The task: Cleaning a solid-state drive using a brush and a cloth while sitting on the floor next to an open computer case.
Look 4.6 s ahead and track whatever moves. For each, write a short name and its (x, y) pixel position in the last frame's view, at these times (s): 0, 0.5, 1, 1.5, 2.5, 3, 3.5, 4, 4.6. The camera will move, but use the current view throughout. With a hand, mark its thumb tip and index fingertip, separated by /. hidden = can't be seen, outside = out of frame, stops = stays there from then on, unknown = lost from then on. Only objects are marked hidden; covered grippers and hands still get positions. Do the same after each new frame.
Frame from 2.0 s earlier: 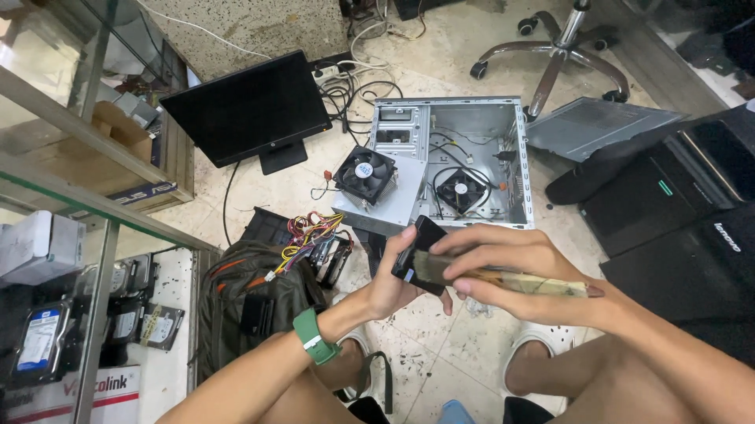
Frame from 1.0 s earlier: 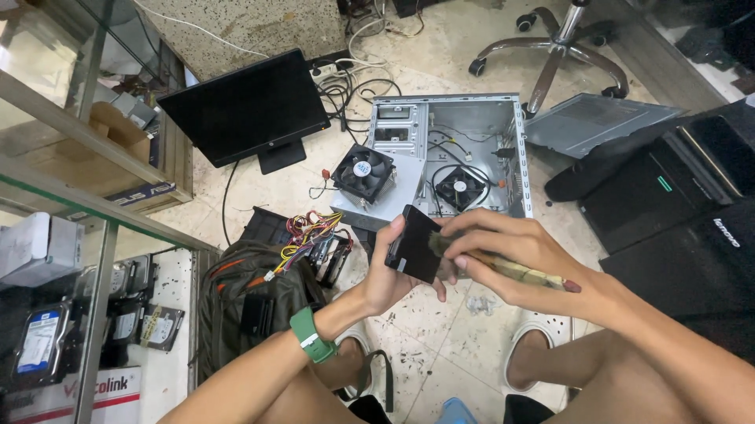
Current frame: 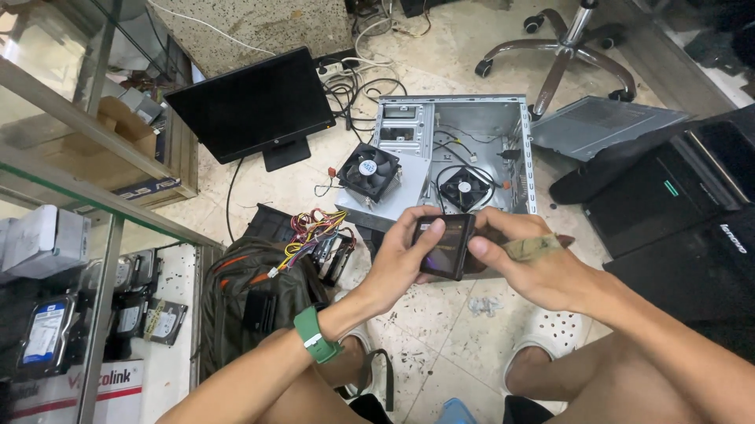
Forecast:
black solid-state drive: (442, 245) (453, 210) (443, 205) (456, 224) (431, 216) (446, 210) (433, 227) stops
wooden-handled paintbrush: (526, 249) (550, 205) (522, 234) (543, 211) (507, 231) (518, 230) (498, 250) (496, 253) (493, 255)
left hand: (438, 221)/(441, 211) (436, 226)/(431, 180) (427, 216)/(419, 194) (448, 238)/(437, 213) (429, 227)/(402, 173) (429, 218)/(425, 206) stops
right hand: (473, 239)/(468, 249) (492, 195)/(491, 207) (473, 233)/(476, 234) (481, 210)/(474, 216) (467, 231)/(462, 191) (479, 216)/(477, 205) (465, 245)/(459, 231) (464, 250)/(456, 235) (462, 251)/(456, 238)

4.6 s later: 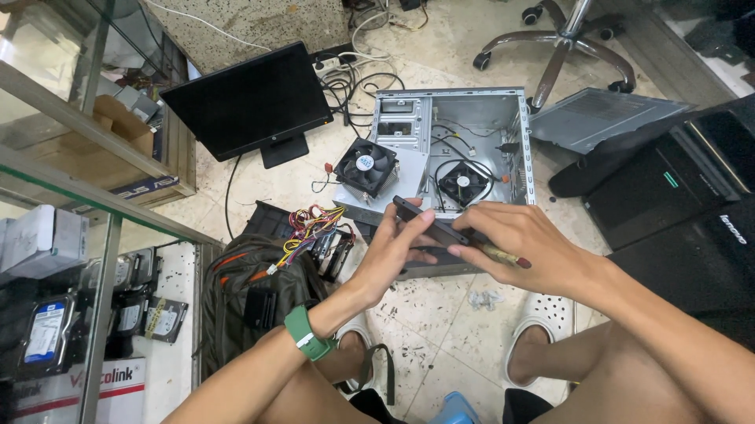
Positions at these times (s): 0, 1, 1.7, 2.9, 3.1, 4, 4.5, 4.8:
black solid-state drive: (431, 225) (430, 226) (430, 225) (429, 230) (429, 230) (417, 246) (422, 256) (422, 256)
wooden-handled paintbrush: (492, 251) (489, 250) (488, 250) (485, 254) (485, 254) (503, 242) (508, 252) (507, 252)
left hand: (426, 211)/(422, 204) (426, 212)/(421, 205) (428, 212)/(423, 205) (427, 216)/(424, 202) (427, 217)/(425, 200) (407, 216)/(446, 204) (422, 226)/(460, 249) (423, 229)/(453, 252)
right hand: (460, 247)/(454, 234) (459, 248)/(453, 234) (458, 251)/(453, 235) (447, 267)/(447, 240) (446, 271)/(446, 241) (455, 245)/(443, 227) (451, 254)/(446, 237) (450, 254)/(445, 237)

